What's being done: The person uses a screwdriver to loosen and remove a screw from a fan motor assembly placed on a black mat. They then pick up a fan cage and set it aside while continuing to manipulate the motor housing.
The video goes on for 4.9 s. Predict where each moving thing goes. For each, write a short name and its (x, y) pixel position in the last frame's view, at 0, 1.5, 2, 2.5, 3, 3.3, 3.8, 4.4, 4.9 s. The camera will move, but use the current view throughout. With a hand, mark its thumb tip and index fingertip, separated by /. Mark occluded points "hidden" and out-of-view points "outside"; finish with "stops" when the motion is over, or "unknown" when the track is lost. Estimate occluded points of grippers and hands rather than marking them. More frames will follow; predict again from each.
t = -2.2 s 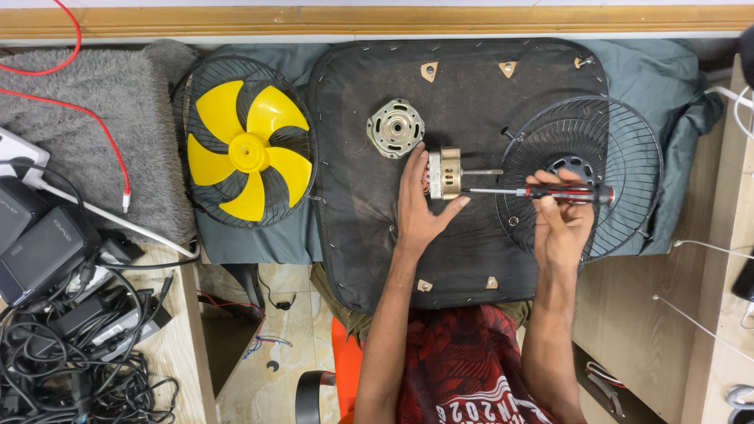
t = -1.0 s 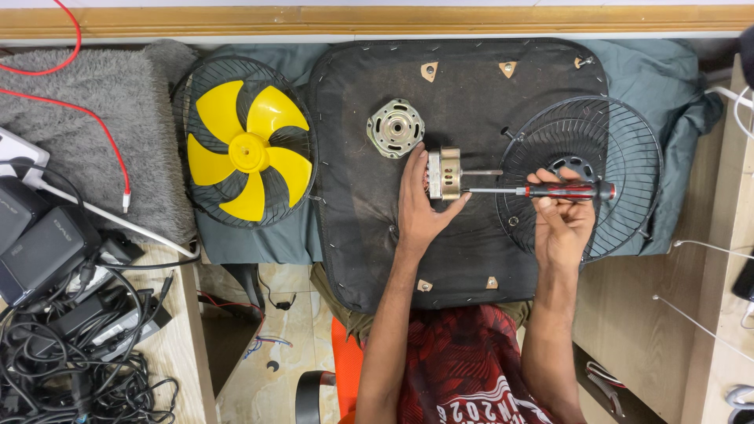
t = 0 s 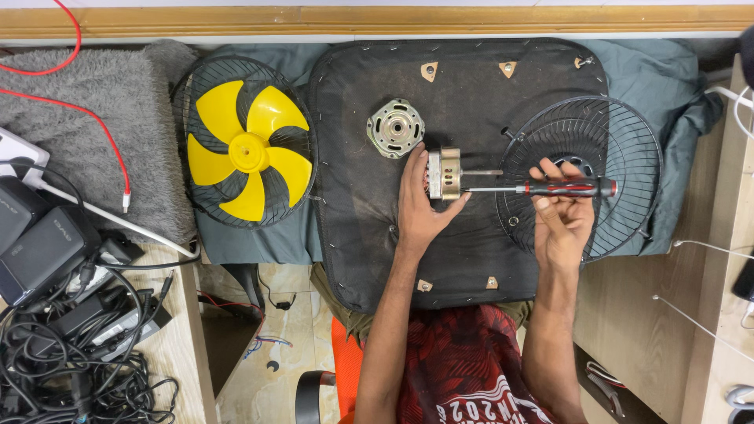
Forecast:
black wire fan cage: (580, 174) (580, 174) (580, 174) (580, 174) (580, 174) (580, 174) (585, 174) (626, 148) (626, 150)
left hand: (468, 194)/(423, 152) (469, 194)/(424, 152) (469, 194)/(424, 152) (469, 194)/(424, 151) (492, 200)/(487, 177) (485, 196)/(485, 187) (483, 190)/(484, 184) stops
right hand: (542, 201)/(565, 173) (539, 203)/(563, 175) (543, 199)/(562, 176) (543, 195)/(556, 176) (543, 196)/(553, 186) (542, 195)/(554, 183) (503, 213)/(516, 190) (597, 199)/(602, 177) (549, 193)/(552, 169)

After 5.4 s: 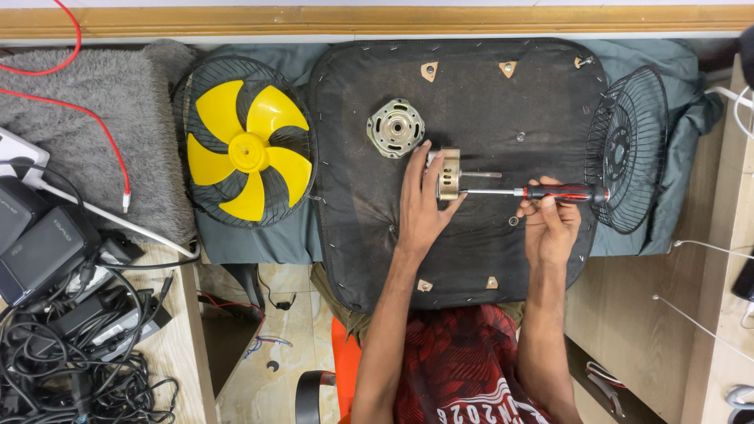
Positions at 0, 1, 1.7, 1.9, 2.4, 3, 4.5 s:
red and black screwdriver: (541, 192) (504, 181) (515, 178) stops
metal fan motor with shaft: (445, 174) (413, 172) stops
left hand: (462, 195)/(440, 152) (439, 190)/(380, 158) (441, 191)/(384, 163) stops
right hand: (547, 196)/(547, 179) (522, 186)/(516, 165) (518, 176)/(530, 163) (526, 186)/(536, 157) (524, 188)/(538, 162) (522, 187)/(539, 163) (520, 192)/(536, 164)

